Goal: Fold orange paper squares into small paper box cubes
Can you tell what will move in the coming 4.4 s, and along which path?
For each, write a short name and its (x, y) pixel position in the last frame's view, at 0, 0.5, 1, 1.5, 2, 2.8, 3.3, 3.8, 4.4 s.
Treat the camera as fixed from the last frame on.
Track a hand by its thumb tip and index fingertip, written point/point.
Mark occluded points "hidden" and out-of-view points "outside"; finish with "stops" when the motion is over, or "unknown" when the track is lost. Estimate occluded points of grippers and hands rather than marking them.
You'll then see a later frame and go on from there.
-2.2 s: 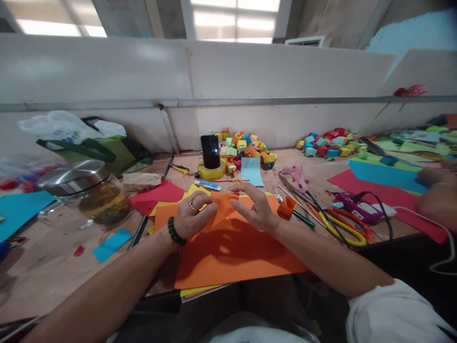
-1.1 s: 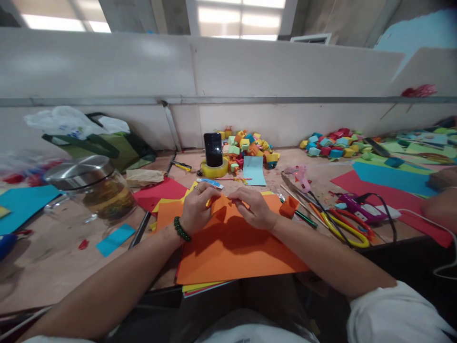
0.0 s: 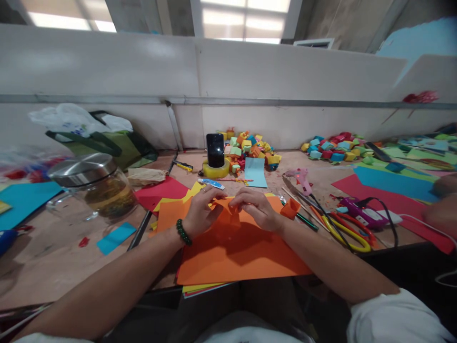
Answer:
creased orange paper square: (227, 212) (220, 220) (220, 219) (221, 222) (226, 213) (232, 201) (230, 196) (229, 209) (231, 216)
left hand: (218, 203)/(226, 199) (221, 208)/(227, 206) (223, 209)/(228, 207) (227, 208)/(225, 209) (219, 201)/(224, 204) (227, 201)/(228, 200) (226, 199)/(226, 197) (224, 194)/(226, 197) (227, 202)/(222, 208)
right hand: (241, 204)/(231, 209) (228, 206)/(230, 209) (230, 211)/(229, 211) (233, 208)/(233, 210) (232, 208)/(230, 206) (236, 191)/(237, 193) (237, 194)/(236, 191) (241, 195)/(237, 200) (236, 197)/(241, 201)

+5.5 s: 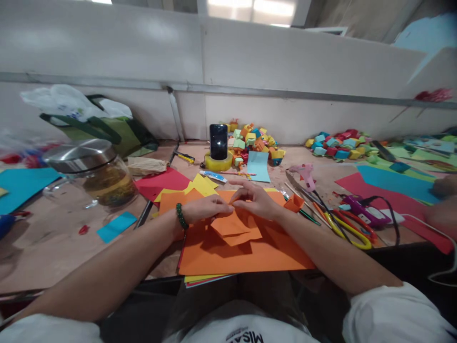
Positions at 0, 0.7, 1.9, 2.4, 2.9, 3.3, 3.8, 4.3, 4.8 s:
creased orange paper square: (235, 225) (227, 196) (230, 215) (230, 214) (233, 214) (232, 213) (231, 214) (232, 212) (231, 207)
left hand: (236, 212)/(219, 215) (219, 182)/(210, 182) (221, 222)/(221, 222) (221, 220)/(227, 213) (213, 232)/(215, 237) (218, 230)/(213, 235) (213, 220)/(220, 224) (220, 219)/(222, 223) (226, 218)/(221, 213)
right hand: (233, 201)/(228, 182) (238, 204)/(234, 208) (241, 218)/(239, 216) (244, 215)/(238, 206) (256, 226)/(256, 231) (254, 218)/(248, 220) (247, 219)/(243, 225) (241, 216)/(244, 200) (242, 207)/(247, 210)

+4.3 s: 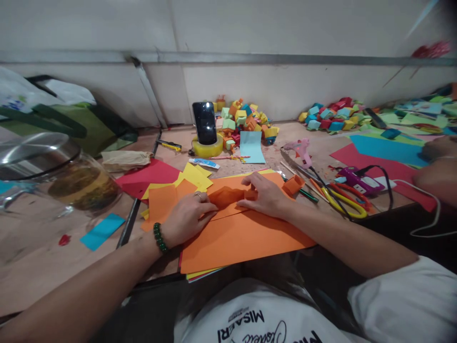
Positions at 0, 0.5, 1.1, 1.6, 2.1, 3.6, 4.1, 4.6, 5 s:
creased orange paper square: (228, 200) (226, 195) (228, 190) (227, 194) (228, 205) (230, 208) (232, 207) (229, 202) (224, 210)
left hand: (215, 209)/(219, 213) (222, 208)/(216, 203) (214, 202)/(206, 199) (216, 206)/(212, 199) (220, 203)/(213, 211) (217, 202)/(218, 197) (216, 204)/(215, 187) (220, 207)/(215, 175) (217, 203)/(218, 180)
right hand: (238, 203)/(239, 186) (237, 194)/(243, 196) (241, 192)/(239, 183) (240, 195)/(236, 182) unknown

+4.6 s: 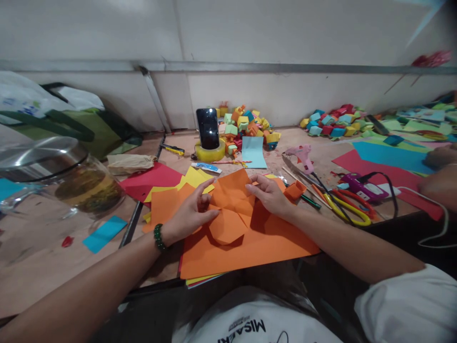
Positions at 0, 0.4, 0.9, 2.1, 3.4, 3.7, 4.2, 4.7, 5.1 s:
creased orange paper square: (231, 206) (226, 214) (226, 227) (227, 215) (223, 173) (214, 179) (223, 205) (226, 214) (225, 214)
left hand: (222, 211)/(218, 179) (219, 207)/(220, 184) (222, 217)/(226, 199) (216, 210)/(215, 194) unknown
right hand: (244, 187)/(246, 187) (241, 198)/(242, 191) (249, 213)/(231, 199) (244, 224)/(237, 226) (236, 172)/(239, 163) (228, 186)/(229, 167) (234, 191)/(241, 187) (232, 204)/(236, 201) (227, 204)/(239, 201)

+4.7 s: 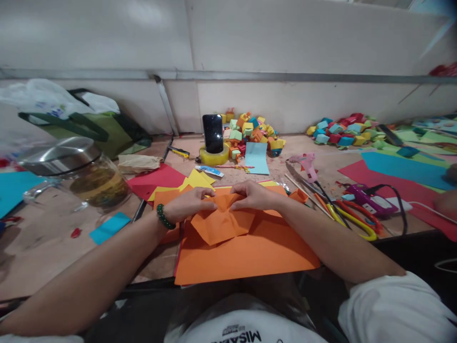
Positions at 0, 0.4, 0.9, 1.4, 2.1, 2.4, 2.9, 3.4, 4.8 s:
creased orange paper square: (224, 217) (223, 217) (223, 212) (224, 212) (224, 212) (225, 208) (224, 200) (225, 198) (223, 196)
left hand: (219, 209)/(216, 199) (220, 209)/(217, 204) (221, 206)/(215, 196) (221, 207)/(217, 200) (226, 210)/(220, 205) (213, 206)/(214, 203) (207, 203)/(212, 205) (212, 197)/(215, 202) (214, 204)/(218, 210)
right hand: (230, 209)/(235, 205) (225, 208)/(238, 205) (229, 203)/(226, 201) (229, 204)/(229, 203) (231, 203)/(222, 204) (241, 198)/(233, 199) (241, 195)/(235, 200) (243, 193)/(235, 198) (235, 199)/(230, 209)

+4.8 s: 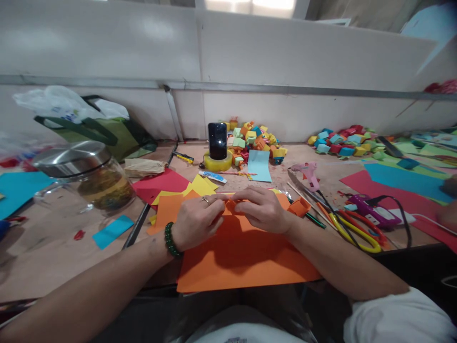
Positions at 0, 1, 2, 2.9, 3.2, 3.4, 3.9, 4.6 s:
creased orange paper square: (228, 202) (231, 204) (236, 204) (229, 208) (231, 213) (231, 210) (233, 224) (228, 200)
left hand: (219, 210)/(223, 216) (216, 204)/(218, 211) (223, 209)/(226, 214) (216, 210)/(221, 207) (224, 217)/(236, 211) (226, 217)/(231, 220) (231, 217)/(227, 225) (222, 197)/(214, 204)
right hand: (240, 205)/(235, 215) (234, 204)/(236, 197) (231, 203)/(234, 210) (232, 211)/(231, 214) (236, 210)/(232, 214) (233, 207)/(228, 204) (229, 207)/(222, 188) (235, 197)/(236, 195)

